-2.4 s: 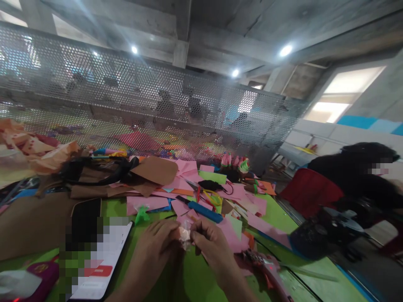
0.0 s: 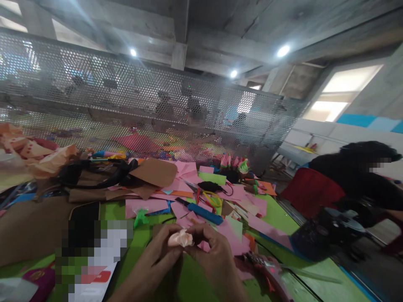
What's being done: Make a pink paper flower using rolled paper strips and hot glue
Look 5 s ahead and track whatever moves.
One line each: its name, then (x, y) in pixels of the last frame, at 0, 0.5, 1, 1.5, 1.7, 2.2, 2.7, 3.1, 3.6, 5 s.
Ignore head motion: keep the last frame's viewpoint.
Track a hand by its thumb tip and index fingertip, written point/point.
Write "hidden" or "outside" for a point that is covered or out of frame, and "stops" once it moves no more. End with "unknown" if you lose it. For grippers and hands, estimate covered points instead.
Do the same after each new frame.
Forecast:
peach clay lump in plastic wrap: (181, 239) (179, 235) (183, 242) (181, 237) (175, 240) (181, 238) (180, 236) (180, 239) (171, 245) (160, 227)
left hand: (181, 245)/(187, 233) (175, 239)/(182, 233) (179, 243)/(186, 245) (176, 239)/(185, 233) (182, 247)/(185, 230) (176, 243)/(185, 232) (178, 243)/(187, 236) (175, 242)/(184, 240) (176, 240)/(186, 237) (187, 230)/(187, 218)
right hand: (186, 245)/(186, 237) (185, 245)/(186, 229) (185, 247)/(182, 241) (184, 242)/(181, 233) (185, 239)/(182, 237) (181, 240)/(181, 237) (187, 241)/(183, 244) (184, 240)/(188, 241) (184, 239)/(184, 238) (187, 244)/(178, 229)

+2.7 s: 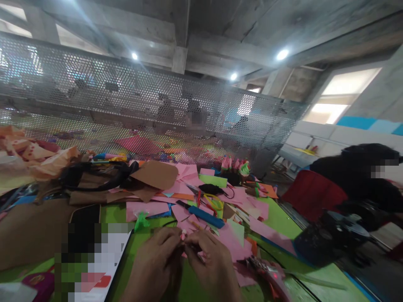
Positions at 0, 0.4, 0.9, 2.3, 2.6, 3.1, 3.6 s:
peach clay lump in plastic wrap: (181, 240) (181, 243) (172, 249) (161, 230) stops
left hand: (179, 247)/(188, 240) (176, 247)/(186, 244) (177, 244)/(187, 241) (188, 234)/(188, 221) (186, 234)/(186, 226) (186, 241)/(188, 239) (186, 242)/(182, 246)
right hand: (189, 246)/(184, 249) (185, 244)/(189, 245) (186, 243)/(185, 242) (188, 248)/(179, 233) (190, 254)/(181, 238) (192, 268)/(185, 240) (196, 269)/(185, 242)

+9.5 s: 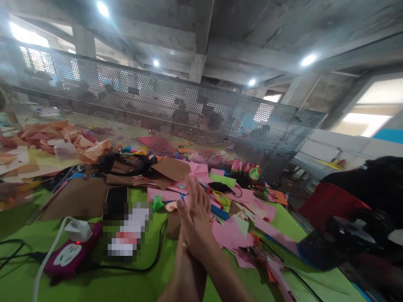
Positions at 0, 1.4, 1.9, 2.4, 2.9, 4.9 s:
thin rolled peach clay strip: (184, 245) hidden (170, 263) (177, 251) (179, 251) (177, 246)
left hand: (182, 213)/(187, 196) (170, 223)/(178, 204) unknown
right hand: (174, 209)/(185, 183) (167, 230)/(171, 202) (167, 229)/(176, 198) (173, 215)/(182, 189) (176, 212)/(183, 188) (188, 205)/(188, 184)

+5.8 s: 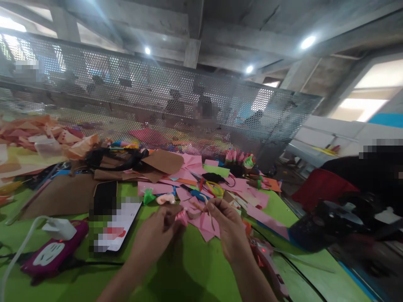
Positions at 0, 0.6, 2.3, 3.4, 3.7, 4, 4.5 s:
thin rolled peach clay strip: (210, 213) (196, 215) (189, 213) (190, 216) stops
pink swirled flower bud: (181, 219) (183, 202) (192, 202) (194, 205) (193, 203) (195, 205) (196, 206)
left hand: (178, 220)/(175, 218) (180, 215)/(175, 210) (187, 208)/(192, 205) (188, 206)/(192, 203) (187, 207)/(192, 205) (190, 213)/(190, 206) (189, 215)/(190, 208)
right hand: (207, 202)/(206, 205) (200, 214)/(200, 220) (199, 219)/(196, 221) (199, 219)/(199, 221) (200, 220)/(198, 218) (199, 217)/(205, 220) (198, 218)/(203, 219)

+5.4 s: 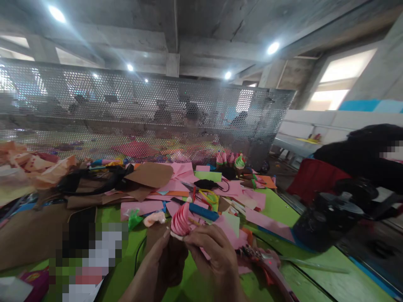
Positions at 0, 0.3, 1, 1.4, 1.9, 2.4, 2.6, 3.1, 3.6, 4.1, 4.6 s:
thin rolled peach clay strip: (177, 237) (178, 238) (180, 238) (182, 237) (183, 239) (184, 239) (183, 242) (180, 239) (182, 240) (184, 238) (179, 235)
left hand: (172, 223)/(177, 221) (177, 222)/(185, 228) (179, 230)/(181, 223) (180, 233)/(184, 226) (179, 230)/(185, 228) (182, 233)/(186, 228) (180, 230)/(184, 230) (172, 232)/(178, 224) unknown
right hand: (191, 240)/(185, 243) (191, 241)/(189, 242) (190, 240)/(195, 240) (193, 237)/(196, 240) (191, 239)/(194, 241) (191, 240)/(194, 245) (195, 238)/(195, 241) (191, 238)/(194, 243) (190, 239)/(192, 244) (193, 241)/(192, 245) (197, 233)/(198, 240)

